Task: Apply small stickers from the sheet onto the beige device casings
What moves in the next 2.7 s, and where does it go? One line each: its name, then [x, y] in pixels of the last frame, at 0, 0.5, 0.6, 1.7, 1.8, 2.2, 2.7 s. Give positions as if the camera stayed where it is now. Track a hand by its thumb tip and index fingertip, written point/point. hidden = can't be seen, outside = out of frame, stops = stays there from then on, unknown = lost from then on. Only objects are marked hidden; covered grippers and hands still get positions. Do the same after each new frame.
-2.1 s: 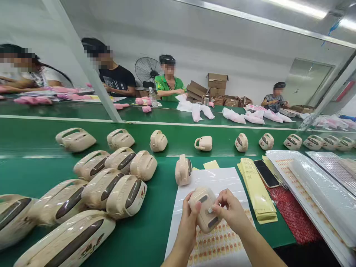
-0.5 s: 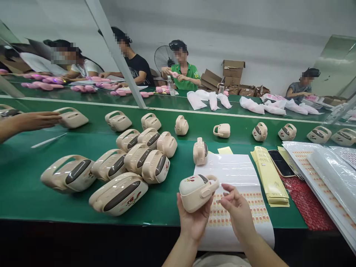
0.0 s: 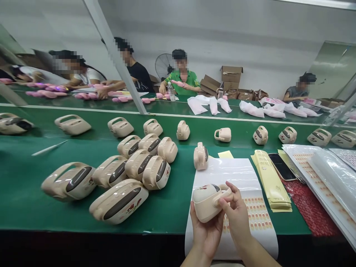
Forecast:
beige device casing with handle: [210, 202] [210, 202] [209, 202] [200, 216] [209, 223] [214, 226] [213, 225]
left hand: [197, 203]/[209, 192] [198, 201]/[207, 190] [198, 201]/[207, 190] [204, 239]/[193, 201] [208, 246]/[208, 211] [215, 247]/[213, 212] [214, 246]/[212, 213]
right hand: [218, 199]/[221, 205] [220, 198]/[221, 204] [219, 199]/[220, 203] [224, 209]/[226, 212] [223, 208]/[225, 211] [216, 216]/[219, 218] [217, 212]/[219, 217]

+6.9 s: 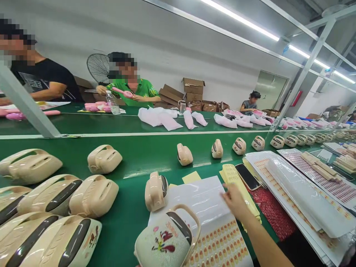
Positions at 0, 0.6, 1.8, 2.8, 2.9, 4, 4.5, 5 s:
beige device casing with handle: hidden hidden [186, 229] [140, 251] [129, 262] outside outside outside
right hand: [218, 196]/[218, 196] [233, 178]/[234, 181] [190, 220]/[195, 224] [235, 186]/[234, 182] [219, 213]/[216, 205] outside [166, 266]/outside [166, 264]/[179, 231]

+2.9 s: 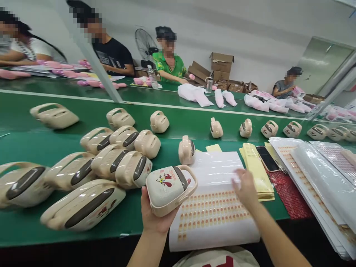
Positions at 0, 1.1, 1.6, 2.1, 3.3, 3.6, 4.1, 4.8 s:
beige device casing with handle: [169, 189] [178, 203] [179, 202] [183, 203] [167, 207] [182, 215] [186, 222] [185, 221]
left hand: [142, 187]/[161, 172] [159, 206]/[178, 192] [162, 204]/[175, 191] [167, 203]/[182, 191] [148, 211]/[164, 196] [187, 240]/[171, 197] [189, 246]/[184, 203] [189, 245]/[182, 204]
right hand: [234, 181]/[232, 174] [191, 201]/[194, 206] [192, 200]/[194, 204] [192, 198]/[202, 182] [204, 202]/[204, 205] [197, 200]/[197, 198] [196, 210]/[193, 215] [196, 208]/[193, 215]

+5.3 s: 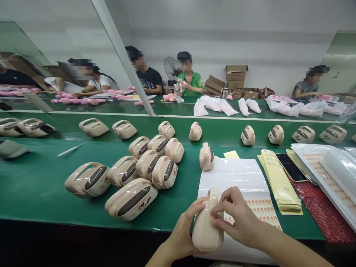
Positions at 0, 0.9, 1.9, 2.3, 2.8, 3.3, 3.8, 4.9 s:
beige device casing with handle: [208, 224] [205, 207] [190, 202] [187, 203] [190, 200] [194, 202] [195, 203] [202, 204]
left hand: [212, 250]/[205, 206] [191, 197]/[205, 193] [169, 214]/[177, 193] [165, 225]/[176, 194] [170, 204]/[181, 188] [178, 204]/[188, 189] [181, 203]/[190, 192] [188, 202]/[201, 191]
right hand: [215, 220]/[210, 213] [217, 215]/[216, 209] [215, 201]/[214, 197] [209, 202]/[214, 197] [215, 199]/[222, 198] [209, 202]/[214, 202] [211, 201]/[214, 203] [215, 192]/[211, 187]

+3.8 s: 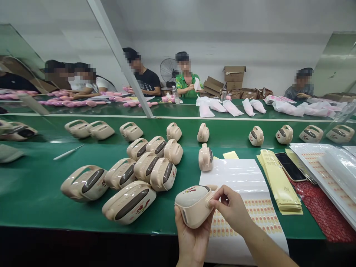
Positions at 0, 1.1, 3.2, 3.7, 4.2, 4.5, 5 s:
beige device casing with handle: [195, 205] [202, 206] [245, 130] stops
beige device casing with handle: [203, 133] [203, 133] [222, 165] [221, 172] [221, 178] [220, 181] [230, 177]
left hand: [180, 205]/[189, 194] [188, 204]/[200, 193] unknown
right hand: [210, 202]/[214, 205] [214, 193]/[210, 189] [230, 173]/[232, 178] [278, 166]/[278, 169] [277, 165]/[277, 168] [277, 165]/[277, 167] [251, 166]/[255, 172]

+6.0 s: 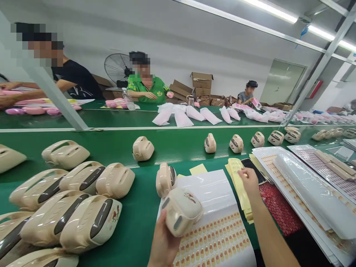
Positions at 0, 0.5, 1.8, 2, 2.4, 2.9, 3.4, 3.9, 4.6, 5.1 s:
beige device casing with handle: [182, 211] [143, 237] [184, 244] [185, 242] [184, 243] [185, 242] [188, 246] [184, 246] [168, 245] [174, 250]
left hand: [165, 207]/[173, 196] [106, 251]/[135, 216] [167, 246]/[179, 226] [168, 246]/[180, 227] [168, 244]/[179, 226] [171, 242]/[179, 227] [173, 247]/[183, 230] [171, 246]/[179, 221] [147, 260]/[149, 233] outside/[162, 230]
right hand: [236, 174]/[237, 179] [239, 198]/[234, 192] [206, 237]/[203, 247] [206, 240]/[199, 246] [203, 232]/[202, 246] [201, 231]/[199, 244] [187, 255]/[201, 217] [201, 245]/[198, 234] [231, 243]/[226, 239] [242, 252]/[243, 256]

